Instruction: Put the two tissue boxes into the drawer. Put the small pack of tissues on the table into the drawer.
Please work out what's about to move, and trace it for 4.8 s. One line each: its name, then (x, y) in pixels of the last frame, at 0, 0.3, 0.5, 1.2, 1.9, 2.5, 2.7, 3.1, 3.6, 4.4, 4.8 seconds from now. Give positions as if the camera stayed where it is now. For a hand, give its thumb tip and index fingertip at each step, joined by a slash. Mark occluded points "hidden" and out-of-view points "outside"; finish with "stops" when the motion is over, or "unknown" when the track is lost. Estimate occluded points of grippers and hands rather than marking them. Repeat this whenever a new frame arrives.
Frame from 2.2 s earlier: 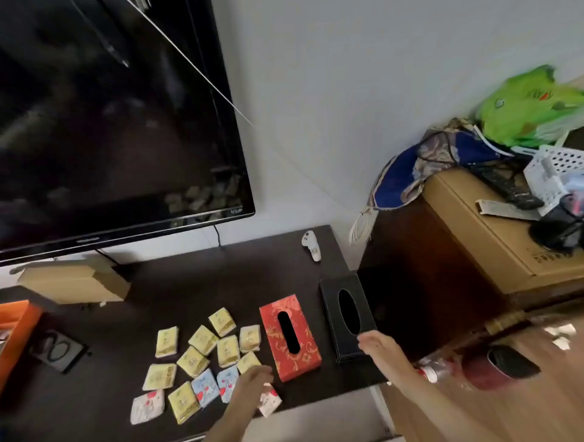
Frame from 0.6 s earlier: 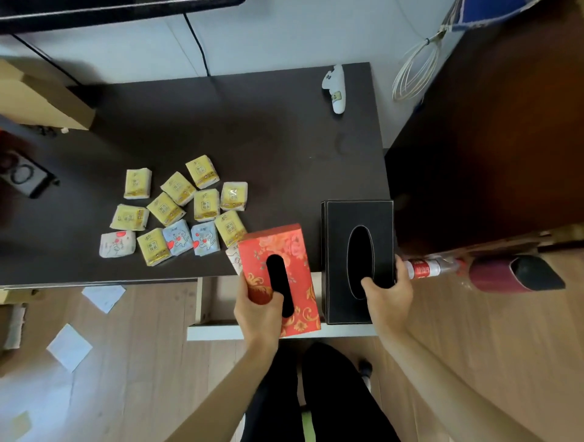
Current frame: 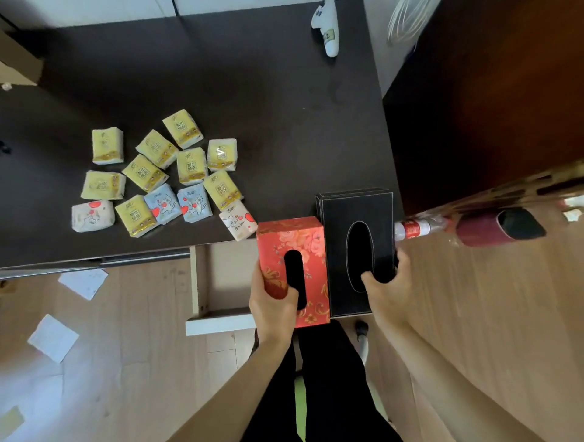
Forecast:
red patterned tissue box: (294, 272) (299, 312) (299, 321) (300, 312) (295, 315) stops
black leather tissue box: (359, 253) (361, 294) (358, 302) (354, 295) (345, 282) stops
drawer with silver front: (278, 287) (282, 308) (287, 313) (279, 304) stops
yellow tissue pack: (136, 215) (136, 215) (136, 215) (136, 215) (136, 215) (143, 220) (140, 235) (211, 287) (234, 271) (234, 269) (238, 260)
yellow tissue pack: (223, 190) (223, 190) (223, 190) (223, 190) (223, 190) (224, 189) (224, 193) (250, 282) (256, 266) (256, 252) (261, 248)
left hand: (295, 282)/(271, 256) (297, 316)/(277, 293) (296, 324)/(278, 302) (296, 317)/(285, 306) (136, 231)/(140, 220) (143, 224)/(133, 197) (140, 238)/(131, 212) (212, 292)/(212, 265) (230, 279)/(223, 260) (237, 289)/(232, 265) (237, 279)/(233, 254)
right hand: (364, 274)/(382, 246) (367, 312)/(385, 282) (366, 320)/(388, 292) (358, 318)/(382, 296) (219, 202)/(225, 191) (208, 197)/(226, 177) (201, 199)/(223, 173) (225, 288)/(240, 265) (238, 281)/(248, 255) (263, 282)/(253, 262) (252, 285)/(251, 264)

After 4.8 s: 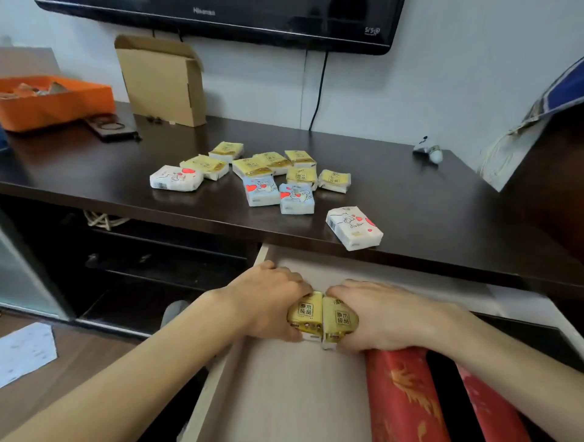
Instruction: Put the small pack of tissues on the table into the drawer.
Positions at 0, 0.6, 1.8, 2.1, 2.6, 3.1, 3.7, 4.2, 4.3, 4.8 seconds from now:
yellow tissue pack: (308, 314) (308, 309) (306, 302) stops
yellow tissue pack: (302, 177) (302, 177) (302, 177) (308, 177) (309, 180) (329, 186) (314, 311) (295, 372) (292, 373) (295, 364)
yellow tissue pack: (335, 180) (335, 180) (335, 180) (329, 179) (352, 173) (388, 183) (374, 298) (345, 380) (347, 386) (344, 379)
left hand: (304, 335)/(308, 295) (308, 330)/(310, 288) (286, 169)/(286, 162) (308, 180)/(302, 183) (316, 187)/(303, 183) (338, 191)/(335, 180) (329, 348)/(329, 289) (308, 411)/(319, 328) (311, 397)/(317, 316) (298, 358)/(301, 311)
right hand: (332, 350)/(335, 315) (335, 336)/(336, 304) (339, 174)/(337, 173) (323, 189)/(326, 179) (341, 182)/(349, 165) (376, 189)/(385, 178) (361, 327)/(366, 279) (333, 404)/(327, 337) (335, 378)/(331, 324) (338, 371)/(352, 332)

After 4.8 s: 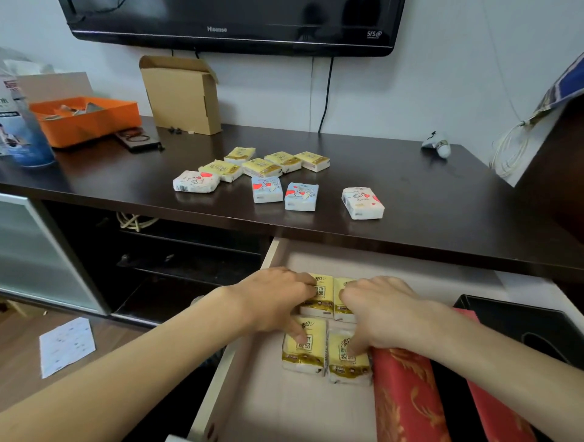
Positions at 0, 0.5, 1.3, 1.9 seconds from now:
yellow tissue pack: (305, 344) (311, 337) (309, 334) hidden
left hand: (308, 339)/(310, 299) (317, 334)/(318, 291) (274, 185)/(280, 183) (278, 171)/(267, 166)
right hand: (344, 351)/(356, 315) (342, 333)/(350, 310) (326, 188)/(315, 183) (290, 167)/(283, 161)

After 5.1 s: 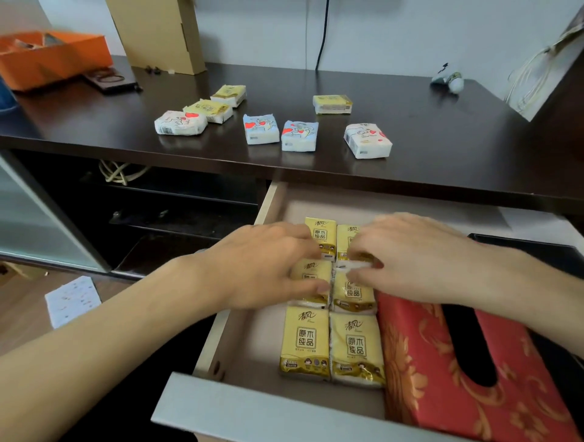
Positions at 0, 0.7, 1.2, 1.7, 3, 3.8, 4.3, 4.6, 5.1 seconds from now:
blue cartoon tissue pack: (261, 128) (261, 128) (266, 127) (278, 167) (323, 231) stops
blue cartoon tissue pack: (299, 135) (299, 135) (298, 135) (324, 168) (358, 236) stops
white cartoon tissue pack: (181, 123) (181, 123) (181, 123) (181, 123) (181, 123) (187, 121) (258, 139) (280, 155) (290, 188)
white cartoon tissue pack: (368, 140) (368, 140) (368, 140) (368, 140) (368, 140) (332, 143) (321, 151) (323, 153) (343, 184)
left hand: (331, 285)/(325, 256) (308, 199)/(310, 190) (275, 137)/(265, 130) (293, 190)/(276, 170) (336, 253)/(333, 198) (193, 136)/(180, 123) (258, 145)/(250, 143) (288, 171)/(277, 161) (301, 205)/(288, 183)
right hand: (340, 276)/(362, 268) (354, 173)/(346, 184) (294, 143)/(290, 126) (323, 180)/(314, 158) (354, 241)/(351, 232) (327, 149)/(327, 141) (311, 154)/(312, 130) (315, 157)/(313, 136) (343, 204)/(347, 172)

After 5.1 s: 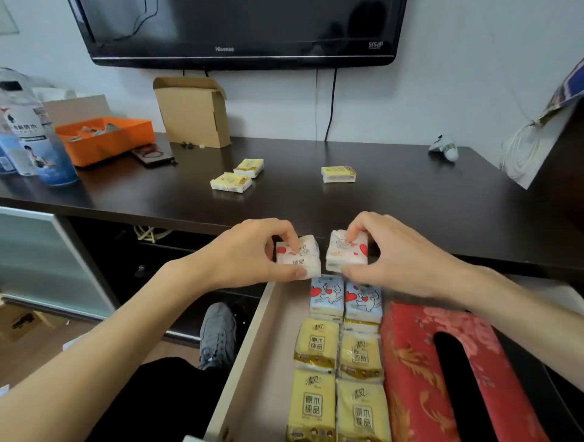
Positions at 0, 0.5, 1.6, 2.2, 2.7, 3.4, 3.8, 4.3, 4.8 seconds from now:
yellow tissue pack: (339, 174) (339, 174) (339, 174) (339, 174) (339, 174) (339, 174) (339, 174) (333, 171) (334, 200)
yellow tissue pack: (231, 182) (231, 182) (231, 182) (231, 182) (231, 182) (231, 182) (231, 182) (243, 181) (286, 207)
white cartoon tissue pack: (298, 256) (320, 335) (321, 333) (328, 341) (340, 342) (317, 341) (319, 336) stops
white cartoon tissue pack: (347, 251) (361, 333) (361, 354) (364, 359) (366, 363) (359, 353) (358, 343) stops
left hand: (307, 273)/(297, 251) (328, 356)/(320, 318) (312, 331)/(312, 328) (309, 313)/(316, 313) (356, 367)/(321, 337) (326, 349)/(330, 321) (278, 199)/(282, 180) (246, 190)/(238, 183) (289, 214)/(285, 211)
right hand: (345, 272)/(348, 243) (361, 358)/(369, 329) (354, 347)/(346, 305) (313, 371)/(344, 346) (352, 371)/(368, 346) (355, 344)/(364, 333) (334, 199)/(330, 184) (326, 183)/(331, 168) (333, 201)/(336, 198)

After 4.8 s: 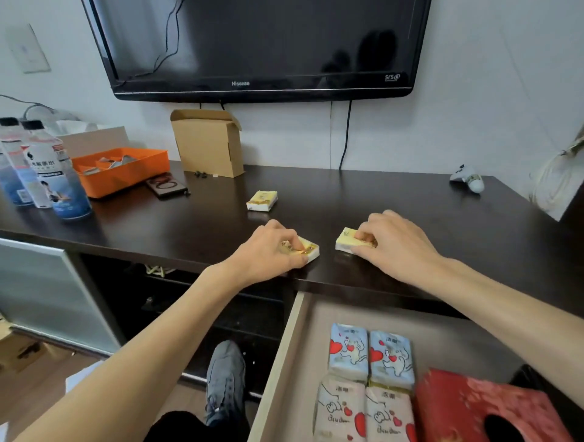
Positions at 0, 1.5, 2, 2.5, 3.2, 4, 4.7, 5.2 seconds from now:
yellow tissue pack: (354, 241) (389, 326) (396, 417) outside hidden hidden outside outside
yellow tissue pack: (302, 250) (334, 328) outside outside hidden hidden outside outside
yellow tissue pack: (262, 200) (262, 200) (262, 200) (262, 200) (264, 200) (327, 244) (345, 371) (341, 392)
left hand: (305, 257)/(301, 254) (343, 356)/(349, 311) outside outside (266, 209)/(261, 200) (309, 256)/(320, 239) outside/(287, 435) outside
right hand: (353, 243)/(356, 239) (402, 367)/(381, 289) unknown

